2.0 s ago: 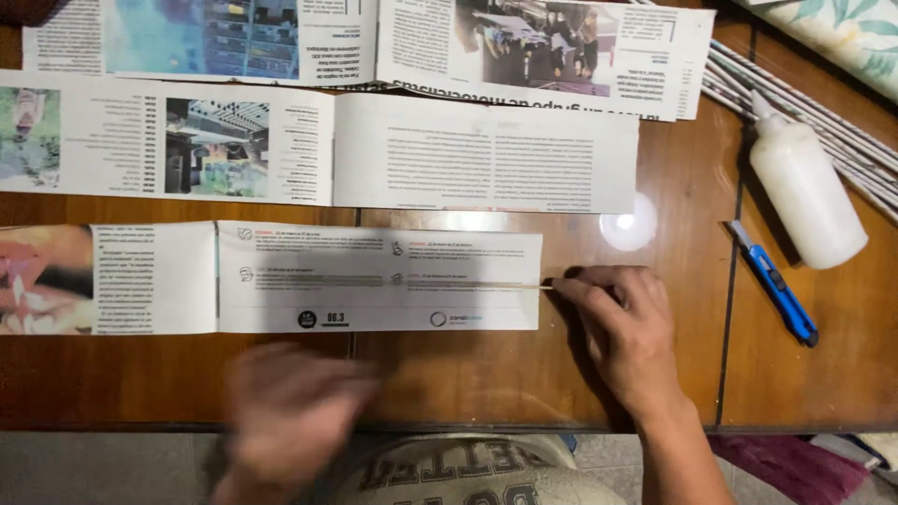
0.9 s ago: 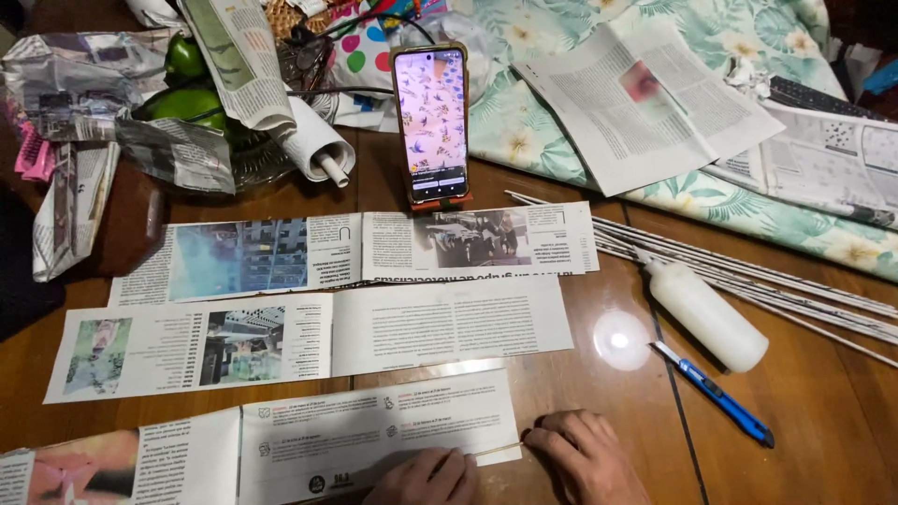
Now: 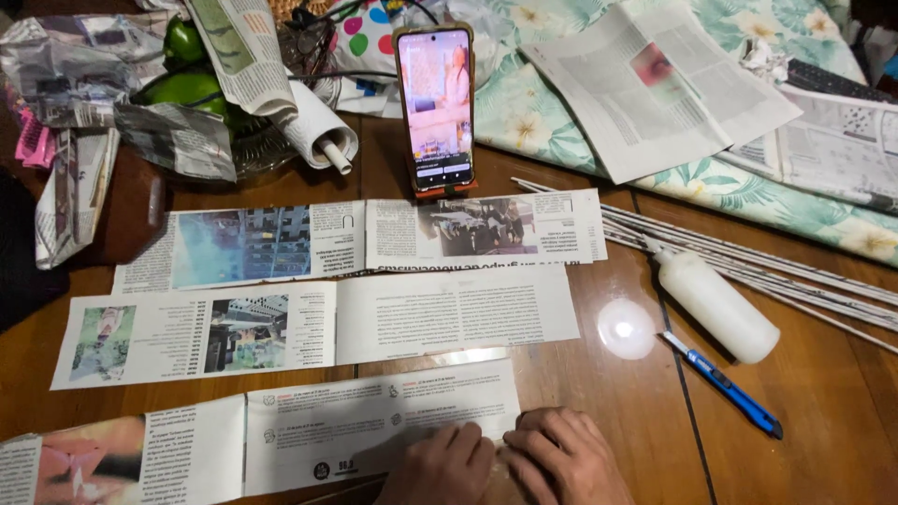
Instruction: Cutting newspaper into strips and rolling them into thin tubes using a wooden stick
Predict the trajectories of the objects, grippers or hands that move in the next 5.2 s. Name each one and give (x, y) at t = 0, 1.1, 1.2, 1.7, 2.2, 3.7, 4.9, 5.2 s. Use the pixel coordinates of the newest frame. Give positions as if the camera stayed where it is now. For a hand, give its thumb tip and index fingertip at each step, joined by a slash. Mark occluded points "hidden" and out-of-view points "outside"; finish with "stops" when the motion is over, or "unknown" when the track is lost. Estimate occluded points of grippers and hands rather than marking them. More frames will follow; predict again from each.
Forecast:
thin wooden stick: (407, 471) (402, 468) (401, 468) (401, 463) (402, 460) (393, 458) stops
left hand: (475, 436)/(476, 457) (447, 469)/(441, 429) (442, 464)/(444, 431) (420, 468)/(444, 452) (406, 473)/(448, 451) (428, 472)/(422, 456) (415, 454)/(419, 447) (408, 484)/(420, 451)
right hand: (505, 452)/(509, 438) (501, 443)/(510, 438) (499, 442)/(505, 435) (502, 439)/(513, 436) (500, 438)/(514, 436) (498, 448)/(494, 436) (462, 451)/(458, 436) (471, 455)/(460, 432)

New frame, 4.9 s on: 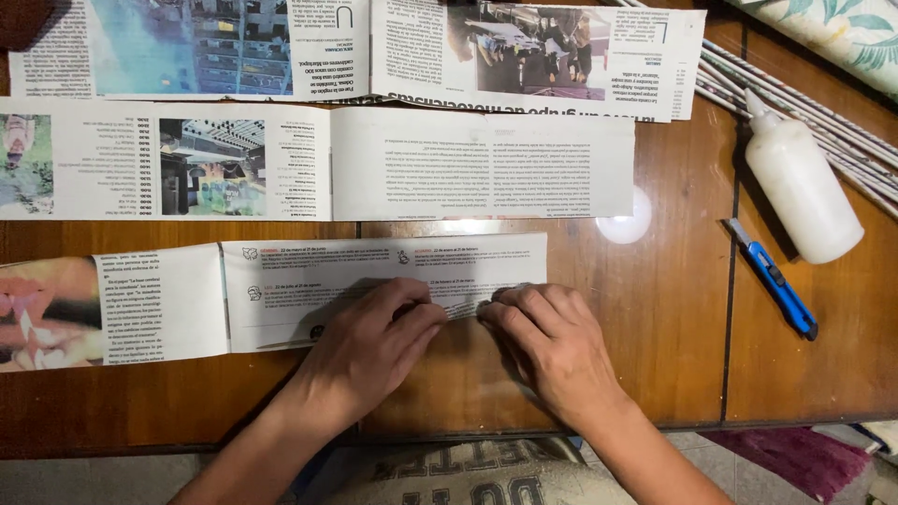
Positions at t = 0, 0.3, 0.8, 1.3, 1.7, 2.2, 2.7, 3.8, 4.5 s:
left hand: (434, 322)/(439, 315) (422, 350)/(438, 317) (437, 326)/(437, 319) (435, 328)/(433, 324) (431, 319)/(435, 327) (430, 320)/(435, 323) (427, 346)/(439, 323) stops
right hand: (490, 322)/(486, 306) (497, 326)/(486, 302) (468, 321)/(467, 308) (463, 316)/(459, 313) (473, 316)/(485, 301) (509, 312)/(538, 308) (507, 305)/(531, 310) (444, 365)/(462, 316) (489, 319)/(508, 299)

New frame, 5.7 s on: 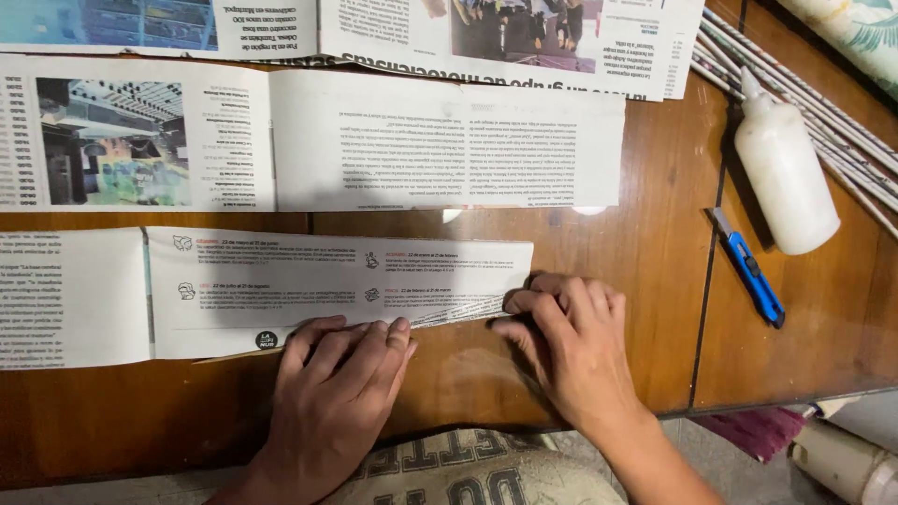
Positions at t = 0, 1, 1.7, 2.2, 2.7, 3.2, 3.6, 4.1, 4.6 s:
newspaper strip with pink close-up photo: (149, 293) (160, 329) (168, 324) (168, 324) (166, 322) (169, 321) (168, 326) (170, 330) (169, 333)
thin wooden stick: (376, 331) (386, 360) (381, 364) stops
left hand: (413, 339)/(405, 324) (416, 375)/(411, 355) (414, 385)/(411, 379) (412, 388)/(408, 387) (423, 379)/(417, 363) (425, 370)/(417, 367) (422, 377)/(416, 369) (418, 380)/(421, 354) (406, 401)/(433, 349)
right hand: (496, 325)/(514, 299) (504, 345)/(526, 342) (479, 372)/(489, 347) (453, 364)/(456, 347) (514, 345)/(524, 332) (511, 346)/(519, 342) (509, 340)/(534, 347) (511, 331)/(534, 344) (508, 333)/(525, 342)

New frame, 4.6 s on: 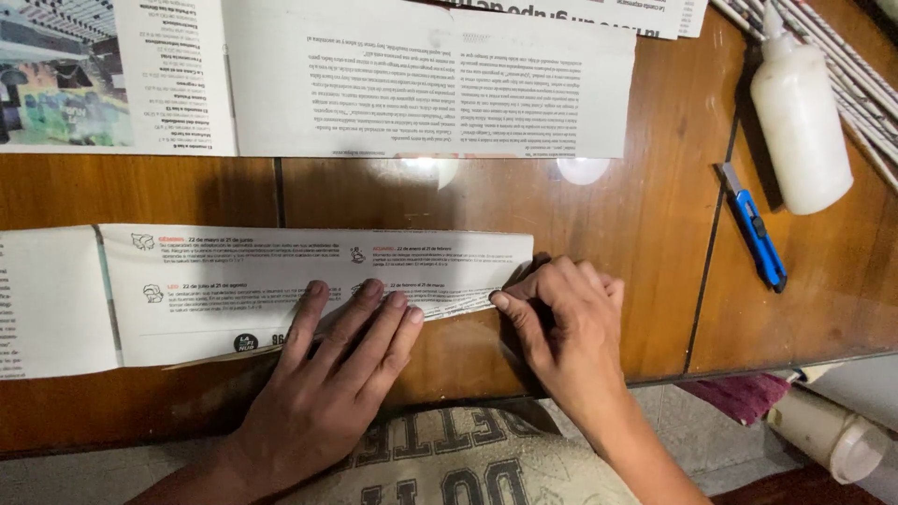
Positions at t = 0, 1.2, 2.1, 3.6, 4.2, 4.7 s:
newspaper strip with pink close-up photo: (108, 295) (99, 298) (96, 298) (85, 313) (78, 314) (77, 313)
thin wooden stick: (362, 332) (353, 333) (356, 325) (351, 322) (342, 317) (338, 314)
left hand: (388, 369)/(418, 314) (398, 369)/(404, 318) (384, 377)/(374, 305) (322, 350)/(281, 332) (296, 361)/(270, 328) (289, 367)/(265, 327)
right hand: (500, 297)/(519, 307) (416, 359)/(421, 316) (401, 352)/(396, 313) (384, 345)/(388, 310) (374, 357)/(383, 300) (373, 350)/(371, 306)

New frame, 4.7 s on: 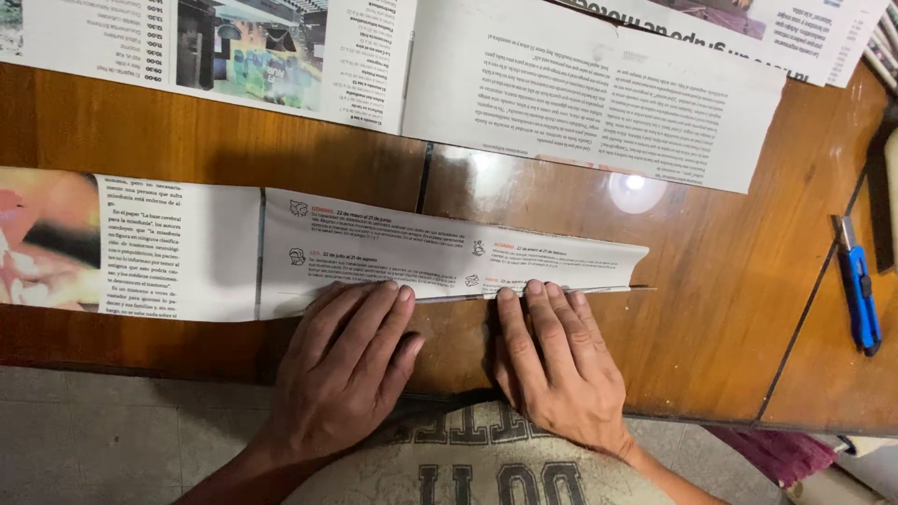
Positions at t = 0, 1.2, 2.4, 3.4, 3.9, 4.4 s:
newspaper strip with pink close-up photo: (261, 254) (255, 248) (255, 247) (227, 240) (221, 235) (207, 232)
thin wooden stick: (473, 296) (459, 288) (430, 283) (432, 266) (426, 262) (433, 252)
left hand: (419, 337)/(410, 296) (425, 308)/(390, 226) (382, 289)/(348, 214) (368, 274)/(332, 199) (357, 267)/(317, 192) (352, 258)/(311, 183)
right hand: (499, 336)/(503, 294) (483, 344)/(501, 279) (466, 340)/(479, 272) (450, 326)/(465, 259) (437, 306)/(459, 251) (429, 309)/(446, 248)

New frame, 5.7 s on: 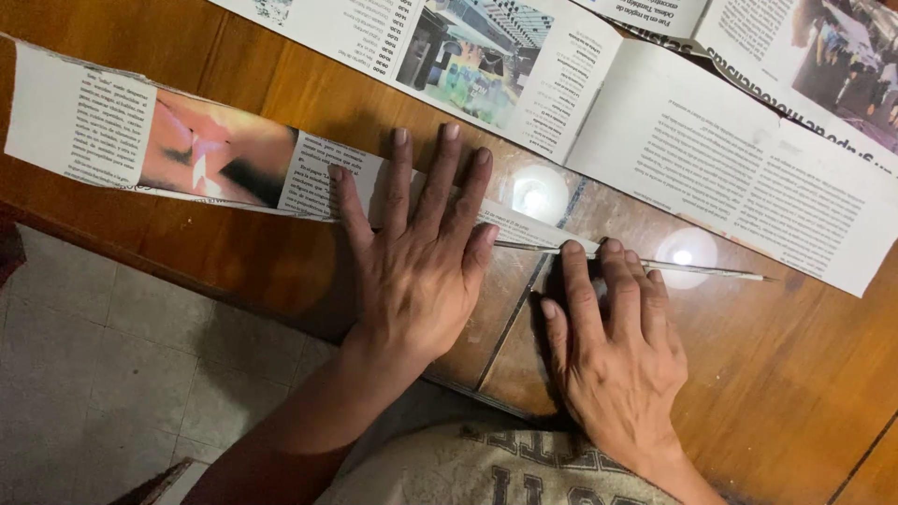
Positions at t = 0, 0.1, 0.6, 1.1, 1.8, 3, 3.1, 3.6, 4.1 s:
newspaper strip with pink close-up photo: (382, 194) (382, 193) (384, 192) outside hidden outside outside outside outside
thin wooden stick: (593, 255) (591, 254) (629, 254) hidden hidden hidden hidden hidden hidden
left hand: (496, 226)/(488, 155) (499, 224)/(489, 148) (495, 234)/(480, 229) (514, 210)/(515, 189) (768, 35)/outside outside outside (667, 42)/(653, 6) (686, 57)/(683, 75)
right hand: (549, 299)/(574, 245) (543, 293)/(574, 241) (596, 282)/(590, 236) (686, 303)/(659, 283) outside outside outside outside outside

